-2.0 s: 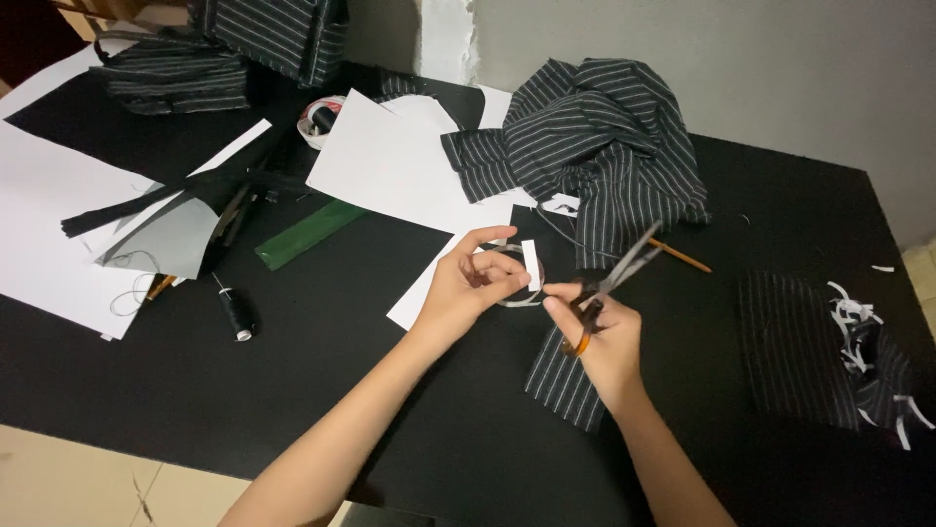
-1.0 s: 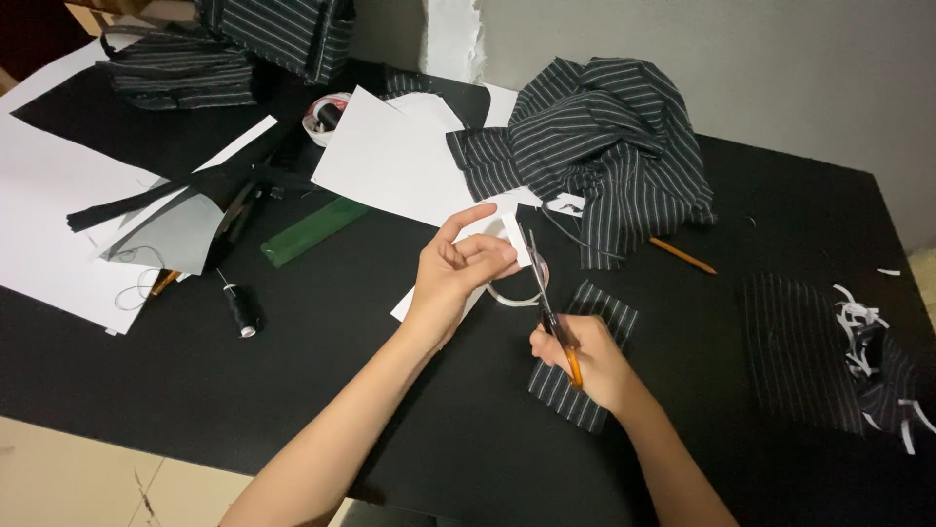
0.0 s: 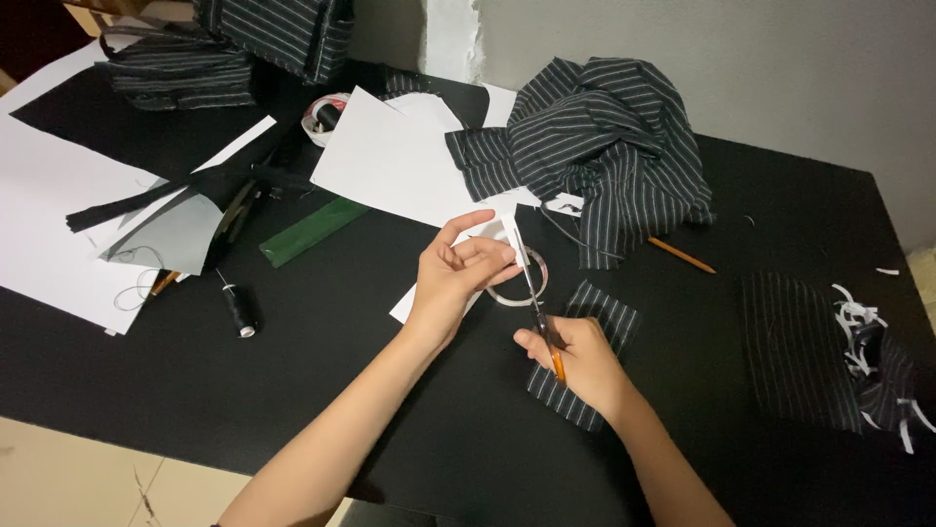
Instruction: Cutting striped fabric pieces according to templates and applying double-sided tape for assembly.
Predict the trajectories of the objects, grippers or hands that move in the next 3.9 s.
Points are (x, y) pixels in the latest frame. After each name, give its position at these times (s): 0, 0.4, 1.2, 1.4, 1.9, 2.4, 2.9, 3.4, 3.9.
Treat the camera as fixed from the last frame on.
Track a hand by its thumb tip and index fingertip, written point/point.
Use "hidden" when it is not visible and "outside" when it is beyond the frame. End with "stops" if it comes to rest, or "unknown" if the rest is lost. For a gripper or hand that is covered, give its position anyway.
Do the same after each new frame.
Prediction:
orange-handled scissors: (538, 309) (538, 308) (538, 307) (538, 309) (533, 316) (533, 326) (533, 327) (599, 283) (612, 288)
narrow white tape strip: (513, 240) (512, 239) (511, 239) (511, 241) (503, 250) (501, 254) (498, 254) (502, 300) (530, 298)
left hand: (510, 257)/(493, 215) (510, 256)/(492, 218) (511, 256)/(494, 220) (505, 254)/(498, 227) (489, 242)/(495, 239) (490, 243)/(491, 238) (491, 246)/(488, 240) (485, 233)/(511, 290) (513, 253)/(510, 231)
right hand: (518, 333)/(533, 361) (517, 331)/(536, 362) (514, 334)/(539, 371) (515, 336)/(542, 373) (511, 342)/(543, 375) (513, 344)/(548, 372) (513, 350)/(550, 389) (543, 300)/(544, 315) (551, 306)/(554, 302)

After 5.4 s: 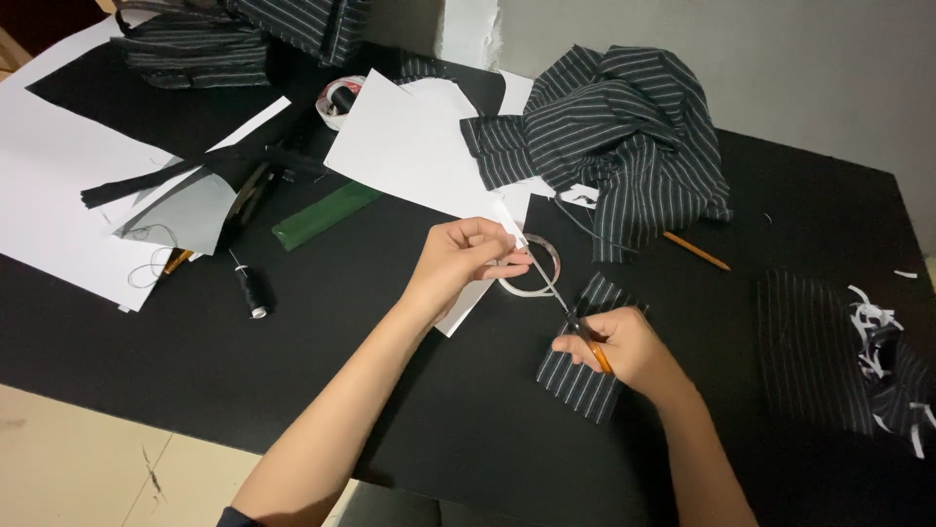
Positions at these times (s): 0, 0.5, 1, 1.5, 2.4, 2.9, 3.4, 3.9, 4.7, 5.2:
orange-handled scissors: (569, 313) (569, 313) (567, 312) (728, 258) (718, 275) stops
thin roll of double-sided tape: (528, 266) (528, 266) (528, 266) (528, 266) (528, 266) (535, 268) (594, 270) stops
small white rectangular paper template: (456, 285) (456, 285) (456, 285) (456, 285) (456, 285) (463, 282) (491, 295) (488, 290) stops
narrow white tape strip: (509, 222) (510, 223) (509, 222) (508, 211) (576, 279) (544, 286) (510, 293) (465, 310) (472, 318) (473, 318)
narrow white tape strip: hidden hidden hidden (763, 164) (726, 212) stops
left hand: (514, 244)/(516, 244) (516, 247)/(519, 244) (513, 239)/(516, 237) (501, 221)/(519, 233) (555, 307)/(578, 287) (471, 291)/(470, 255) (474, 301)/(478, 296) (473, 311)/(474, 299) (467, 337)/(473, 299) (465, 340)/(472, 299)
right hand: (553, 348)/(578, 368) (555, 347)/(582, 369) (551, 338)/(572, 359) (704, 284)/(705, 307) (600, 294)/(590, 285) (522, 323)/(537, 256) (555, 288)/(535, 287) (490, 309)/(488, 319) stops

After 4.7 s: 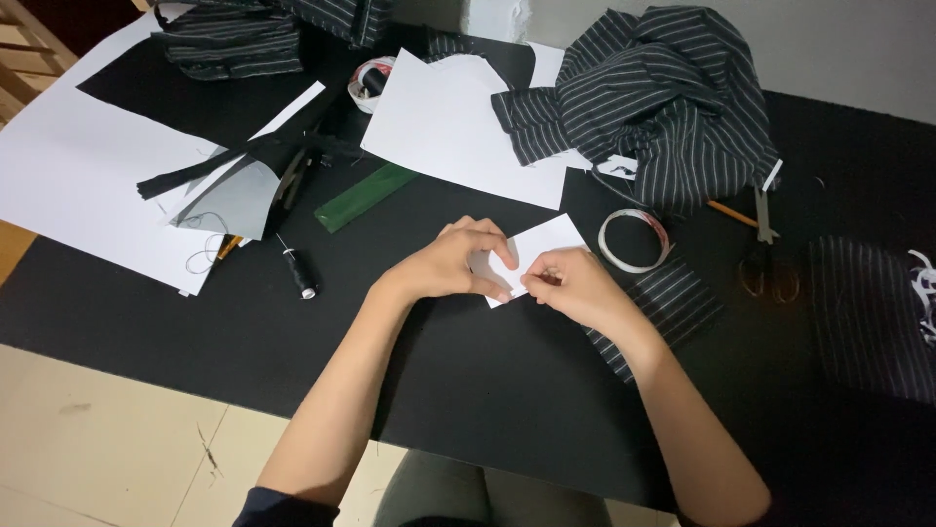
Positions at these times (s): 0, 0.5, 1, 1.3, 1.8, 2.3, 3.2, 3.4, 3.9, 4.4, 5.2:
orange-handled scissors: (765, 242) (765, 242) (765, 242) (765, 242) (765, 242) (765, 242) (765, 242) (765, 242) (765, 242) (823, 218) (626, 243)
narrow white tape strip: (772, 174) (772, 174) (772, 174) (772, 174) (772, 174) (772, 174) (772, 174) (772, 174) (772, 174) (832, 128) (513, 211)
left hand: (509, 309)/(513, 271) (507, 312)/(512, 272) (504, 312)/(510, 270) (504, 311)/(511, 272) (505, 312)/(508, 270) (504, 312)/(510, 271) (506, 312)/(512, 273) (509, 288)/(512, 269) (506, 232)/(514, 225) (501, 217)/(509, 205) (504, 210)/(506, 204)
right hand: (528, 283)/(526, 286) (524, 283)/(524, 288) (519, 288)/(525, 287) (519, 288)/(525, 288) (520, 290)/(526, 288) (520, 290)/(530, 286) (542, 283)/(545, 277) (658, 219)/(649, 222) (788, 232)/(796, 236) (806, 237)/(835, 219) (644, 258)/(635, 238)

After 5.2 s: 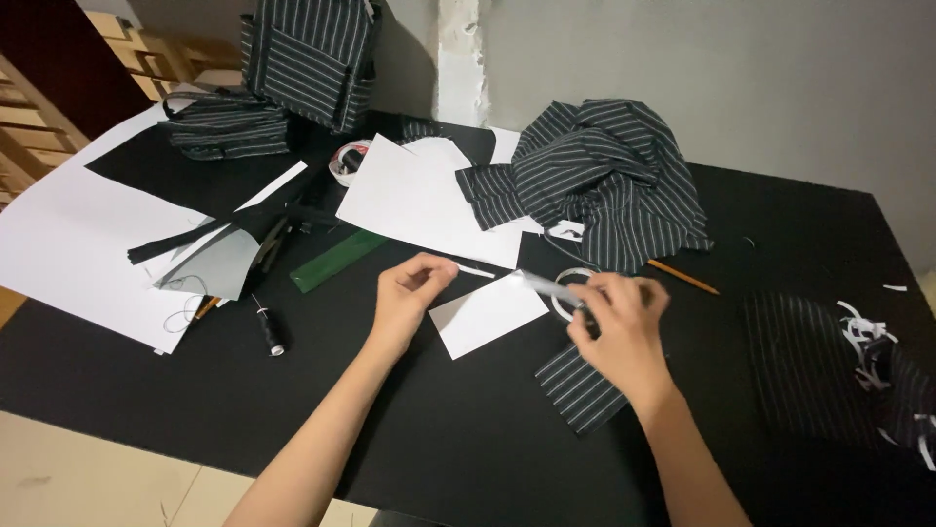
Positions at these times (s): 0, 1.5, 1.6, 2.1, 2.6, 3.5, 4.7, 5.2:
orange-handled scissors: (570, 299) (665, 302) stops
narrow white tape strip: (471, 271) (520, 297) (514, 306) (505, 323) (505, 324) (507, 326) stops
left hand: (456, 270)/(459, 265) (481, 307)/(493, 283) (482, 319)/(498, 290) (488, 328)/(498, 318) (491, 327)/(496, 323) (497, 336)/(496, 322) stops
right hand: (586, 312)/(577, 294) (549, 302)/(542, 300) (538, 296)/(528, 304) (526, 317)/(521, 322) (523, 317)/(521, 321) (520, 317)/(521, 319) (518, 326)/(522, 323) (518, 328)/(527, 319)

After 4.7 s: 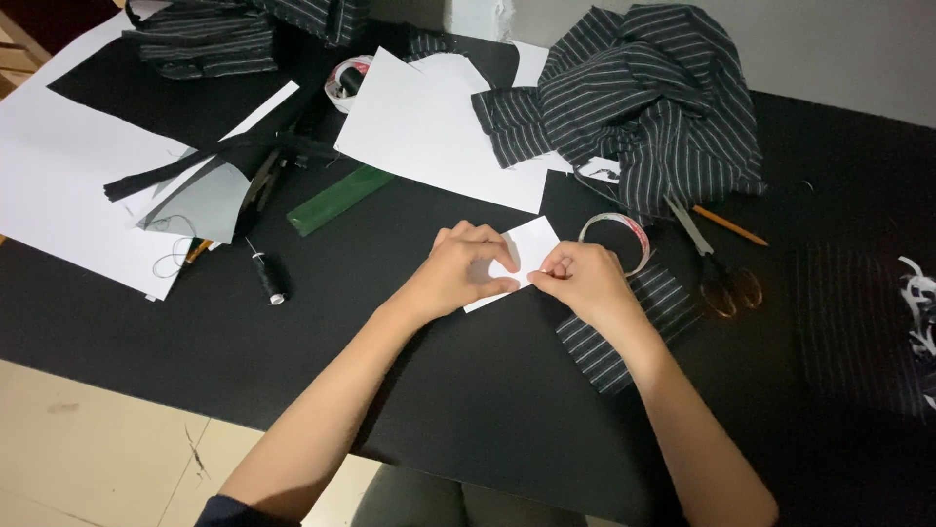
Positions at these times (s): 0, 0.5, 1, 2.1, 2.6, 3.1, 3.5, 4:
orange-handled scissors: (706, 255) (706, 255) (706, 255) (706, 255) (746, 259) (790, 225) (748, 237) (742, 252)
thin roll of double-sided tape: (614, 244) (614, 244) (614, 244) (625, 245) (617, 220) (624, 236) (615, 245) (573, 256)
small white rectangular paper template: (507, 265) (508, 264) (510, 264) (515, 295) stops
short white tape strip: hidden hidden hidden hidden hidden hidden (659, 238) (635, 248)
left hand: (517, 292)/(515, 273) (518, 291)/(516, 271) (518, 293)/(517, 273) (567, 273)/(586, 260) (581, 242)/(585, 235) (608, 269)/(612, 278) (620, 289)/(615, 280) (598, 264)/(605, 245)
right hand: (539, 278)/(543, 274) (538, 280)/(548, 270) (531, 272)/(556, 253) (725, 250)/(742, 260) (761, 298)/(770, 286) (717, 223)/(699, 227) (664, 245)/(671, 240) (650, 258)/(664, 252)

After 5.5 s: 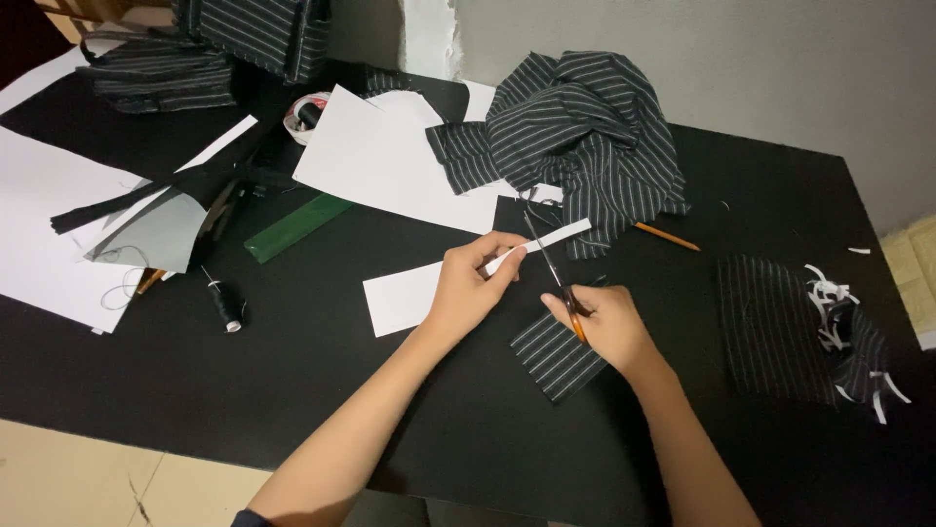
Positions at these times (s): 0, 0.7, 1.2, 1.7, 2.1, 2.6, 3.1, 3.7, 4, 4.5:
orange-handled scissors: (562, 290) (563, 266) (556, 274) (552, 281) (552, 279) (551, 285) (548, 288) (543, 298) stops
thin roll of double-sided tape: (502, 261) (498, 238) (414, 220) stops
short white tape strip: (565, 231) (551, 216) (529, 234) (517, 249) (518, 246) (470, 208) (497, 223) (521, 229) stops
left hand: (522, 253)/(531, 244) (517, 251)/(521, 223) (461, 223)/(463, 218) (509, 253)/(510, 250) (511, 258)/(514, 251) (464, 212)/(466, 219) (498, 233)/(493, 224) (519, 250)/(495, 198) (518, 250)/(494, 209) (520, 250)/(497, 218)
right hand: (542, 302)/(568, 332) (565, 284)/(588, 306) (580, 295)/(588, 269) (582, 295)/(583, 266) (575, 301)/(579, 277) (555, 311)/(581, 287) (522, 309)/(531, 325) (516, 313)/(528, 331) (517, 311)/(535, 339) (518, 307)/(539, 337)

